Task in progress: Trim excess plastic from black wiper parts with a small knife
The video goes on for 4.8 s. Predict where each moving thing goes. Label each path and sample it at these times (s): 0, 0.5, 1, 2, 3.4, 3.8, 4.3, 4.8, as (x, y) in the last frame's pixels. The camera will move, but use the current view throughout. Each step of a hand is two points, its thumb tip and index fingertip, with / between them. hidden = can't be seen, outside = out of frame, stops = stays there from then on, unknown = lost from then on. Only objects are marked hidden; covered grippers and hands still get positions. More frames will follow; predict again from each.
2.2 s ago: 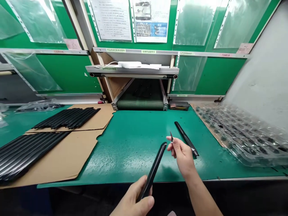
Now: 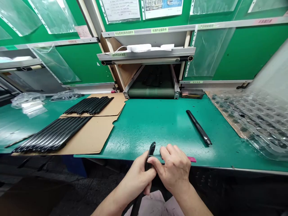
long black plastic wiper part: (144, 179) (149, 168) (148, 143) (140, 142) (155, 152) (163, 154) (115, 133) (120, 131)
small pink-handled knife: (176, 158) (177, 153) (172, 160) (159, 171) (181, 138) (185, 142) (163, 158) (161, 162)
left hand: (157, 169)/(158, 162) (156, 168)/(156, 168) (145, 141)/(147, 137) (137, 130)/(144, 134) (159, 151)/(158, 158) (161, 159)/(165, 167) (119, 133)/(128, 134) (122, 132)/(131, 136)
right hand: (152, 158)/(163, 159) (155, 155)/(166, 156) (161, 158)/(163, 164) (155, 172)/(152, 167) (174, 135)/(174, 131) (179, 127)/(174, 132) (162, 151)/(154, 154) (153, 163)/(151, 160)

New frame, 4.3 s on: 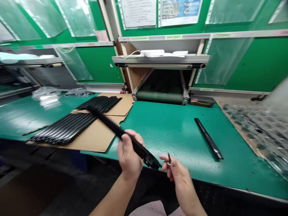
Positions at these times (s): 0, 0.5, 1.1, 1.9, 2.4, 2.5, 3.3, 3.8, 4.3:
long black plastic wiper part: (125, 137) (129, 134) (135, 134) (143, 144) (143, 146) (144, 146) (144, 145) (142, 146) (140, 143)
small pink-handled knife: (170, 168) (167, 172) (166, 172) (174, 183) (166, 177) (166, 175) (170, 175) (169, 186) (155, 206)
left hand: (129, 137)/(137, 138) (131, 136)/(138, 140) (137, 136)/(143, 143) (147, 135)/(149, 143) (146, 134)/(147, 142) (147, 135)/(148, 143) (148, 135)/(148, 143) (146, 133)/(146, 141) (136, 133)/(145, 134)
right hand: (170, 160)/(160, 162) (159, 171)/(156, 168) (160, 172)/(158, 168) (158, 175)/(163, 188) (143, 193)/(157, 185) (141, 195)/(157, 181) (142, 186)/(160, 184) (141, 198)/(160, 194) (145, 194)/(148, 210)

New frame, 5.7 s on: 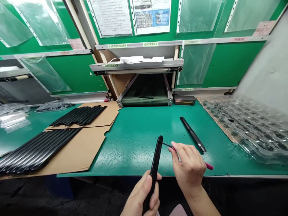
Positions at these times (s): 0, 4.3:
long black plastic wiper part: (153, 174) (137, 152)
small pink-handled knife: (187, 157) (153, 156)
white wiping sponge: (158, 59) (140, 157)
left hand: (151, 173)/(159, 180) (130, 150)/(144, 150)
right hand: (173, 147)/(172, 143) (141, 167)/(136, 151)

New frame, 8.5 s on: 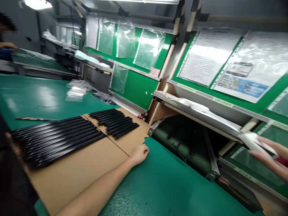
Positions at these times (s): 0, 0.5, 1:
small pink-handled knife: hidden (269, 127) (197, 153)

